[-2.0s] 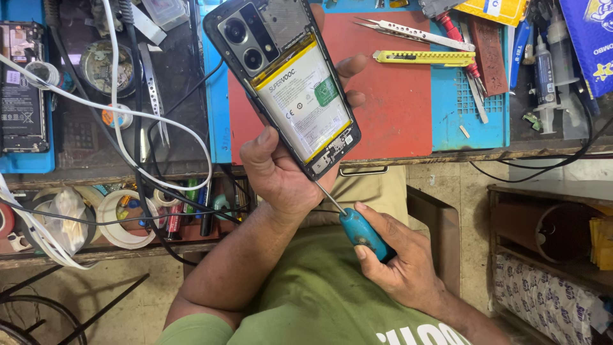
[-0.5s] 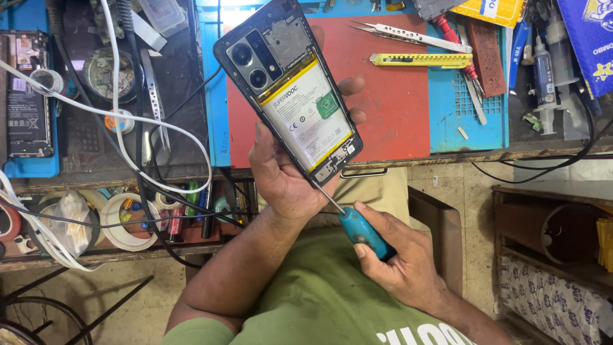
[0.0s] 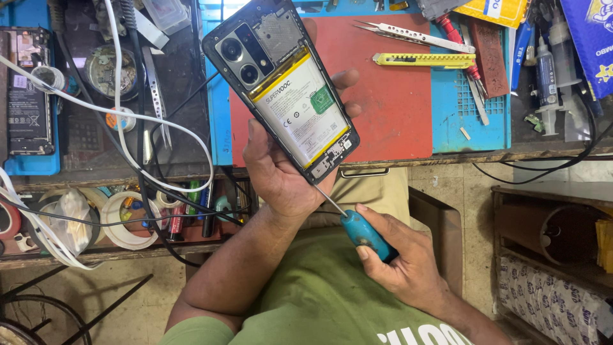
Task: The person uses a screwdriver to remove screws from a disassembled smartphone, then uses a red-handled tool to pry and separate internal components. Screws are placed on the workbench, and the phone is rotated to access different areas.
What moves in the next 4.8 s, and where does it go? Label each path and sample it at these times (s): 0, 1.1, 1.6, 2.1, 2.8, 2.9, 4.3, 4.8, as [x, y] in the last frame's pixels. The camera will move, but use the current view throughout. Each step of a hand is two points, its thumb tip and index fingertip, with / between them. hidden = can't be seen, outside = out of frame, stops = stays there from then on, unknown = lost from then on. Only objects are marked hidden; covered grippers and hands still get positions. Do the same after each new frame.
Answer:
opened smartphone: [282, 90] [320, 105] [320, 105] [320, 105] [320, 105] [320, 105] [320, 105] [335, 106]
blue electric rotary tool: [366, 236] [393, 252] [401, 247] [407, 232] [568, 224] [526, 225] hidden hidden
black camera lens cover: [244, 58] [307, 56] [307, 56] [307, 56] [307, 56] [307, 56] [307, 56] [330, 57]
left hand: [248, 125]/[295, 58] [389, 281]/[387, 244] [381, 276]/[386, 238] [383, 262]/[394, 211] [355, 224]/[338, 202] [365, 239]/[346, 186] outside [340, 150]/[308, 68]
right hand: [360, 251]/[361, 207] [483, 239]/[460, 234] unknown

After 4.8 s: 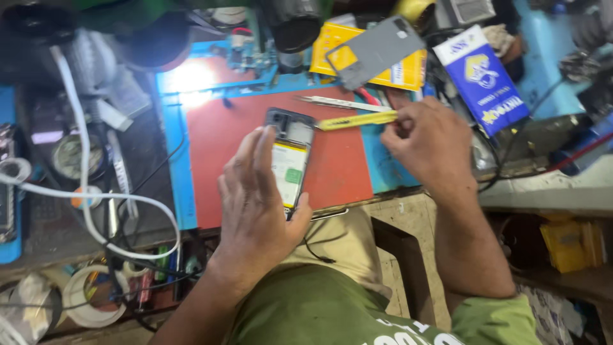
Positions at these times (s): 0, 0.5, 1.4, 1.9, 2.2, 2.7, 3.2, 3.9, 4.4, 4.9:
opened smartphone: [286, 163] [271, 169] [273, 173] [281, 177] [286, 179] stops
red precision screwdriver: [372, 100] [457, 115] [383, 141] [362, 205] [332, 197] [328, 202] [326, 203] [325, 205] [324, 221] [324, 228]
black camera lens cover: [278, 123] [298, 147] [300, 149] [300, 147] [301, 146] [301, 146] [300, 146] [299, 144] [299, 144] [304, 146]
left hand: [298, 198]/[258, 137] [261, 206]/[266, 120] [299, 200]/[275, 139] [301, 204]/[278, 123] [309, 205]/[275, 127] [309, 206]/[278, 126] [306, 206]/[279, 128] [302, 209]/[277, 128] [299, 210]/[276, 129] [297, 208]/[277, 126]
right hand: [390, 126]/[400, 120] [471, 116]/[485, 110] [397, 169]/[427, 136] [349, 200]/[344, 183] [319, 195]/[319, 179] [316, 196]/[322, 186] [309, 197]/[316, 189] [311, 196]/[315, 190] [310, 193]/[313, 194] [311, 194]/[309, 191]

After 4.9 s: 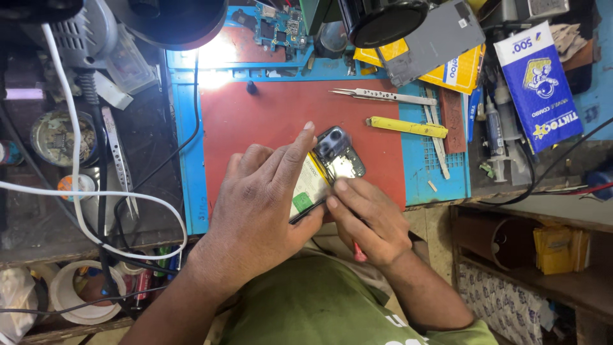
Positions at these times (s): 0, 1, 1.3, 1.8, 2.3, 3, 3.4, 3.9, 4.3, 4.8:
red precision screwdriver: [359, 251] [434, 202] [442, 139] [458, 141] [397, 140] [369, 131] [378, 124] [376, 128] [380, 127] [393, 123]
black camera lens cover: [332, 144] [321, 116] [316, 110] [307, 99] stops
left hand: [317, 212]/[307, 121] [312, 151]/[284, 153] [316, 127]/[348, 91] [320, 206]/[298, 123] [310, 214]/[294, 121] stops
right hand: [332, 196]/[332, 194] [402, 202]/[424, 192] [411, 135]/[432, 131] [424, 133]/[482, 116] [367, 146]/[431, 118] [357, 144]/[379, 102] [352, 133]/[389, 84] [364, 143]/[392, 91] [366, 143]/[402, 85] [370, 140]/[430, 95]

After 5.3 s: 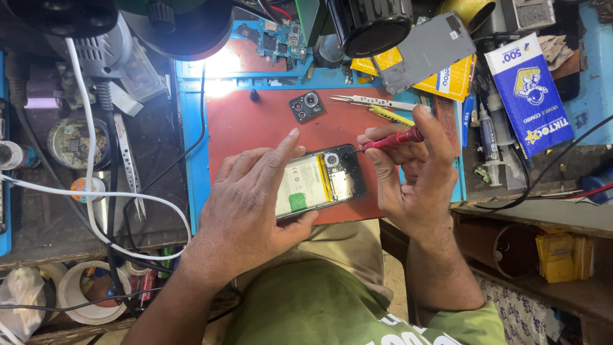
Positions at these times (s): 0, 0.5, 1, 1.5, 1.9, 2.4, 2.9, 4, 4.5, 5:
red precision screwdriver: [392, 140] [378, 148] [384, 140] [390, 139] [386, 140] [403, 139] [363, 146] [349, 139] [359, 134] [357, 140]
right hand: [372, 151]/[420, 110] [367, 162]/[387, 131] [376, 150]/[402, 111] [369, 145]/[404, 109] [374, 151]/[399, 115] [377, 150]/[436, 108] [345, 157]/[382, 115] [332, 151]/[355, 108] [346, 145]/[374, 91] [349, 156]/[373, 101]

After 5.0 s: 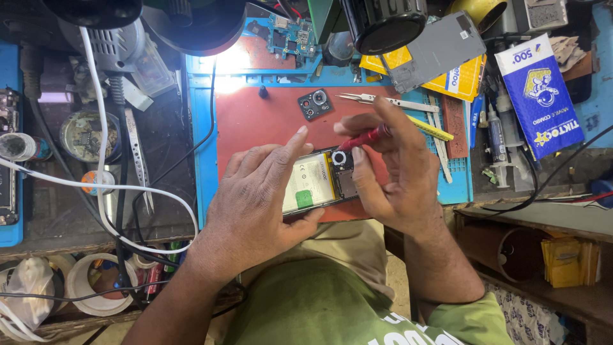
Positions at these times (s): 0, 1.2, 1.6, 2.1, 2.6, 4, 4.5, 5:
red precision screwdriver: [365, 138] [382, 170] [377, 172] [362, 165] [368, 163] [407, 159] [399, 160] [412, 154]
left hand: [318, 214]/[299, 126] [318, 215]/[299, 126] [320, 215]/[299, 127] [318, 216]/[297, 126] [318, 215]/[299, 125] [317, 214]/[297, 128] [286, 204]/[221, 90] [214, 166]/[214, 81]
right hand: [356, 155]/[382, 100] [359, 179]/[405, 144] [356, 179]/[401, 146] [344, 173]/[374, 131] [360, 173]/[389, 126] [380, 169]/[439, 133] [372, 165]/[423, 136] [380, 159]/[433, 137]

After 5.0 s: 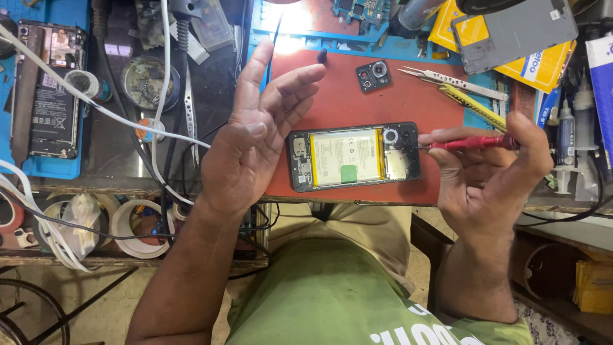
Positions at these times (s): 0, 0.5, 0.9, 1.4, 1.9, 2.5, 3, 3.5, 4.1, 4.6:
red precision screwdriver: [471, 143] [461, 147] [463, 139] [458, 141] [452, 127] [453, 128] [483, 128] [487, 113] [424, 138] [436, 122]
left hand: [265, 128]/[271, 41] [351, 196]/[351, 87] [350, 195]/[346, 91] [352, 192]/[342, 93] [350, 184]/[336, 92] stops
right hand: [432, 145]/[503, 125] [420, 151]/[500, 124] [436, 143]/[494, 103] [441, 152]/[492, 105] [433, 145]/[494, 91] [414, 143]/[492, 96] [441, 132]/[519, 106] [431, 124]/[456, 96] [394, 147]/[453, 112] [419, 135]/[458, 86]

